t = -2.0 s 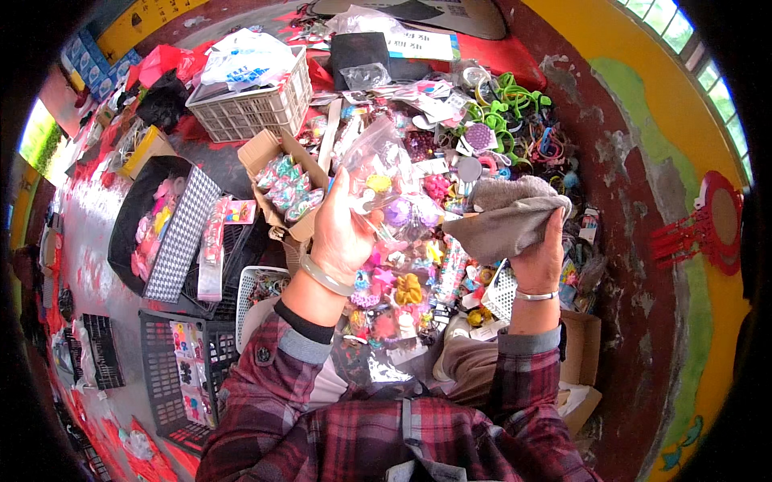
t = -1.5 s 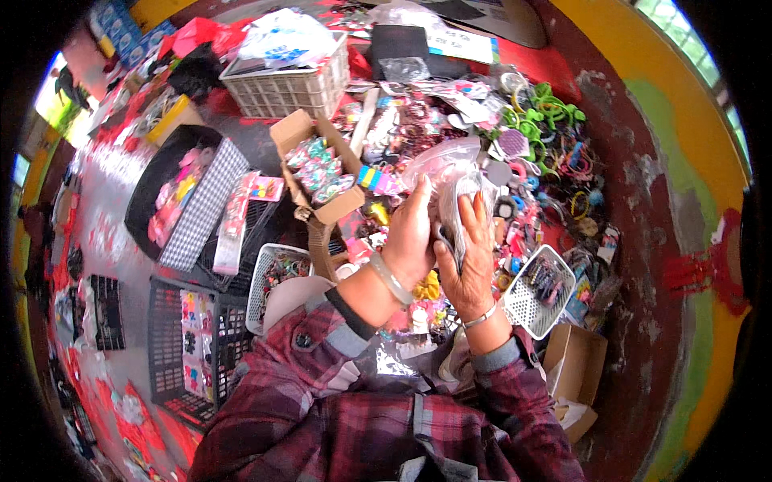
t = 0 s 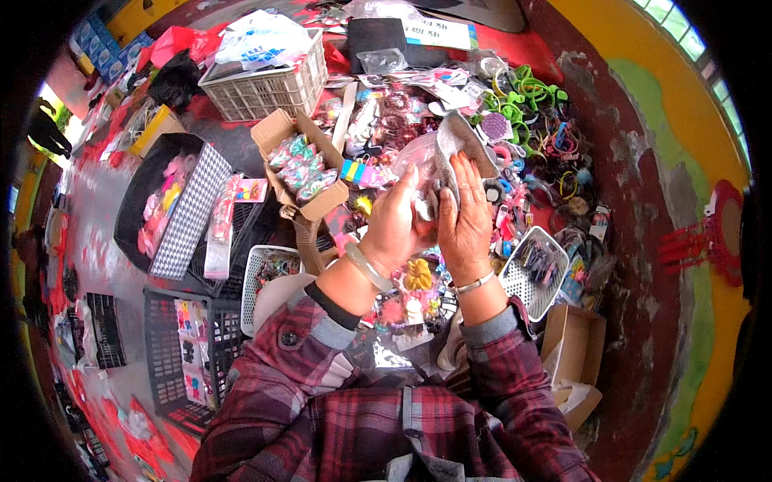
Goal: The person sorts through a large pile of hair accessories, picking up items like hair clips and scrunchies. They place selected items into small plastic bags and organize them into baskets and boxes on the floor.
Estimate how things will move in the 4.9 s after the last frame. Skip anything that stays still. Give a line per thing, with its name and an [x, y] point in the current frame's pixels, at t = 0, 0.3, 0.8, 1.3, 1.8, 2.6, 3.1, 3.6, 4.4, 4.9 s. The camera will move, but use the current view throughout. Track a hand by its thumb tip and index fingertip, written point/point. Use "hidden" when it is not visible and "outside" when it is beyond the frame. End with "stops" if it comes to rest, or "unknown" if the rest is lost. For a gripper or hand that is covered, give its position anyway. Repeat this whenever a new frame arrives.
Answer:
clear zip bag of hair clips: [421, 175] [439, 181] [445, 196] [457, 199] [447, 202] [451, 255] [440, 235] [421, 265] [435, 211] [454, 214]
grey cloth: [456, 157] [484, 199] [477, 219] [488, 212] [526, 181] [472, 206] [535, 220] [456, 221] [540, 231] [497, 233]
left hand: [410, 168]/[437, 158] [396, 156]/[431, 154] [424, 170]/[445, 172] [450, 189]/[463, 188] [435, 201]/[448, 193] [463, 237]/[474, 236] [436, 230]/[449, 224] [439, 249]/[448, 249] [420, 196]/[434, 203] [450, 205]/[460, 216]
right hand: [445, 191]/[457, 158] [508, 181]/[489, 170] [483, 188]/[476, 177] [503, 182]/[495, 178] [545, 179]/[519, 164] [478, 187]/[497, 211] [588, 182]/[558, 179] [441, 210]/[466, 222] [586, 189]/[560, 190] [496, 201]/[492, 197]

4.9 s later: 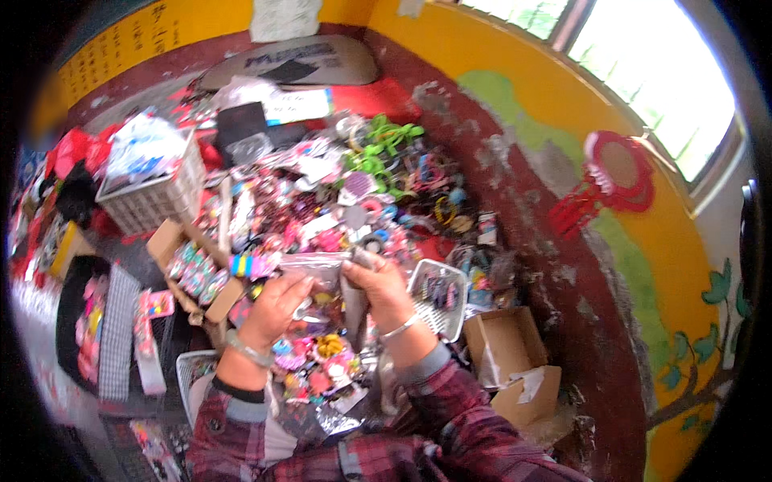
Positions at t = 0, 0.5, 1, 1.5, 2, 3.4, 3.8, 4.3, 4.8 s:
clear zip bag of hair clips: [314, 287] [290, 267] [298, 242] [270, 250] [302, 261] [344, 232] [328, 310] [290, 263] [312, 255]
grey cloth: [356, 289] [435, 272] [297, 273] [339, 275] [328, 298] [337, 308] [340, 359] [358, 318] [302, 276]
left hand: [307, 281]/[321, 286] [266, 253]/[286, 259] [281, 261]/[305, 249] [232, 243]/[256, 221] [274, 260]/[303, 252] [300, 287]/[299, 227] [304, 328]/[320, 247] [261, 244]/[299, 242] [300, 276]/[313, 263]
right hand: [345, 263]/[342, 261] [483, 228]/[466, 229] [293, 297]/[295, 254] [385, 241]/[352, 236] [343, 251]/[333, 266] [359, 244]/[340, 242] [331, 302]/[306, 296] [360, 258]/[342, 269] [298, 289]/[305, 245]

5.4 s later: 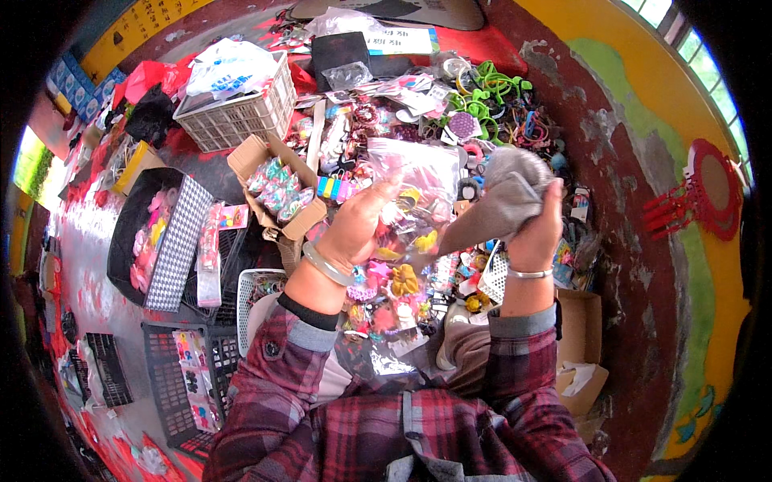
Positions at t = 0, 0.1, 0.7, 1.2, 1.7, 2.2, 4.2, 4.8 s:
clear zip bag of hair clips: [410, 199] [419, 208] [435, 229] [429, 213] [449, 238] hidden hidden [395, 195]
grey cloth: [504, 199] [521, 187] [454, 214] [494, 211] [526, 208] [400, 249] [445, 227] [460, 207]
left hand: [395, 176]/[426, 174] [407, 191]/[428, 182] [436, 234]/[452, 223] [408, 195]/[434, 196] [434, 229]/[451, 234] [451, 273]/[471, 242] [428, 230]/[445, 216] [373, 173]/[399, 171]
right hand: [557, 180]/[522, 162] [574, 182]/[537, 157] [468, 185]/[447, 192] [523, 183]/[520, 178] [580, 189]/[546, 165] [421, 273]/[424, 213] [482, 200]/[482, 193] [478, 194]/[470, 185]

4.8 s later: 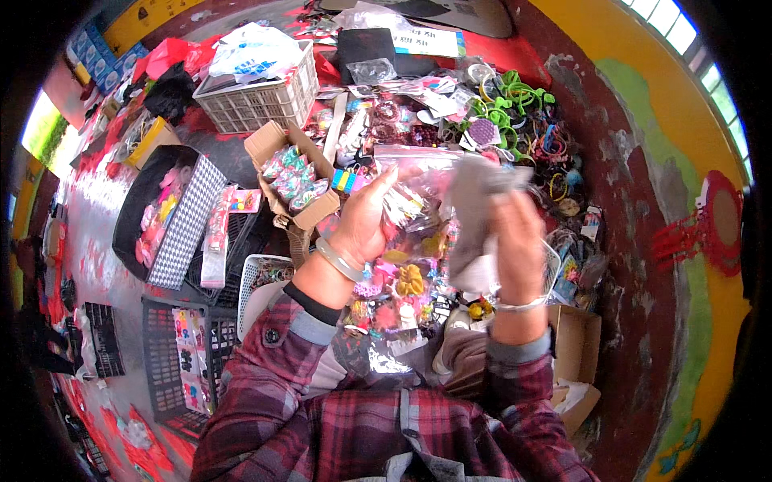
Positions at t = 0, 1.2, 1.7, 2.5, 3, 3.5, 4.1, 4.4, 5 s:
clear zip bag of hair clips: [413, 195] [395, 188] [323, 267] [378, 180] [395, 204] [426, 203] [409, 202] [411, 196] [398, 200]
grey cloth: [476, 214] [444, 214] [418, 284] [474, 227] [451, 244] [466, 249] [450, 257] [449, 250] [433, 253]
left hand: [393, 171]/[419, 171] [359, 160]/[402, 146] [261, 243]/[321, 212] [338, 150]/[379, 149] [367, 171]/[403, 177] [403, 197]/[425, 195] [379, 174]/[406, 188] [378, 173]/[410, 189] [359, 174]/[391, 184]
right hand: [495, 203]/[488, 193] [443, 210]/[455, 178] [463, 250]/[427, 226] [484, 215]/[472, 198] [433, 198]/[426, 201] [469, 190]/[452, 192] [437, 205]/[431, 204] [450, 198]/[443, 198] [431, 216]/[428, 180]

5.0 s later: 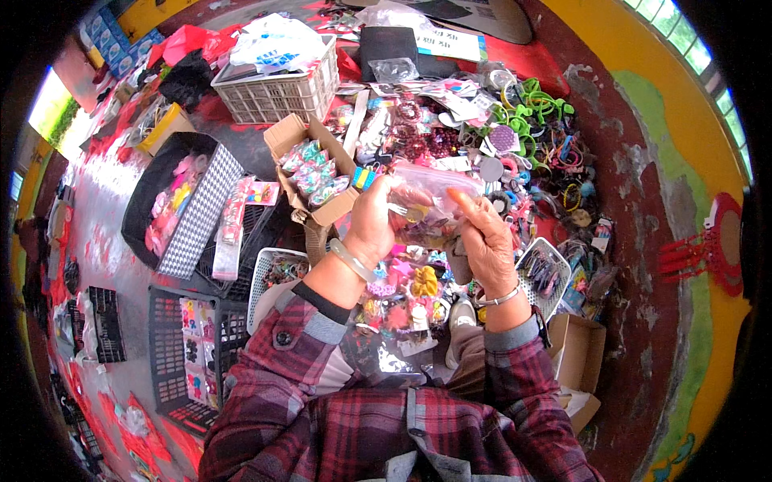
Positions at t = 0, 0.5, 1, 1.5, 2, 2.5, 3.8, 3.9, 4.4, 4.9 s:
clear zip bag of hair clips: [429, 205] [425, 214] [450, 208] [452, 195] [468, 203] [360, 246] [217, 257] stops
grey cloth: [461, 259] [462, 255] [478, 267] [474, 256] [476, 275] [427, 278] [467, 314] [477, 319] [538, 317] [524, 308]
left hand: [392, 176]/[423, 188] [400, 177]/[425, 178] [383, 160]/[440, 176] [448, 211]/[453, 180] [437, 241]/[456, 184] [354, 262]/[348, 226] [208, 261]/[211, 267] [209, 257]/[210, 262] [312, 153]/[319, 151] [372, 280]/[368, 278]
right hand: [460, 222]/[460, 187] [463, 221]/[458, 205] [488, 207]/[481, 197] [496, 206]/[483, 198] [492, 227]/[485, 205] [402, 251]/[399, 230] [474, 274]/[465, 280] [483, 277]/[474, 283] [556, 298]/[552, 278] [550, 293]/[548, 286]

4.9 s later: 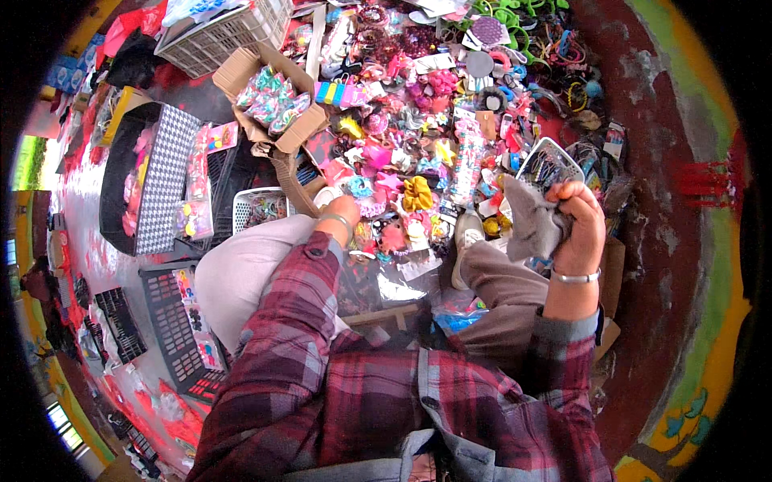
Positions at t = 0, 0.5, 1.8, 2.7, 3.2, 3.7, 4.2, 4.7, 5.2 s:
grey cloth: [534, 223] [516, 238] [469, 224] [431, 205] [451, 199] [468, 205] hidden hidden hidden
pink star-shaped hair clip: [388, 184] [388, 184] [421, 118] [405, 122] [425, 121] [435, 134] [446, 174] [429, 186] [432, 187]
coral pink fabric hair accessory: hidden hidden [392, 208] [367, 207] [372, 210] [360, 231] hidden hidden hidden
left hand: [356, 204]/[353, 202] [383, 185]/[385, 181] [404, 140]/[429, 132] [384, 141]/[395, 124] [391, 135]/[406, 114] [408, 164]/[417, 130] [407, 211]/[407, 137] [407, 209]/[407, 132] [412, 224]/[404, 166]
right hand: [566, 204]/[564, 195] [545, 226]/[540, 216] [449, 164]/[455, 134] [436, 134]/[418, 149] [455, 133]/[444, 128] [462, 155]/[463, 129] [451, 196]/[454, 157] [445, 206]/[453, 168] [446, 209]/[452, 174]

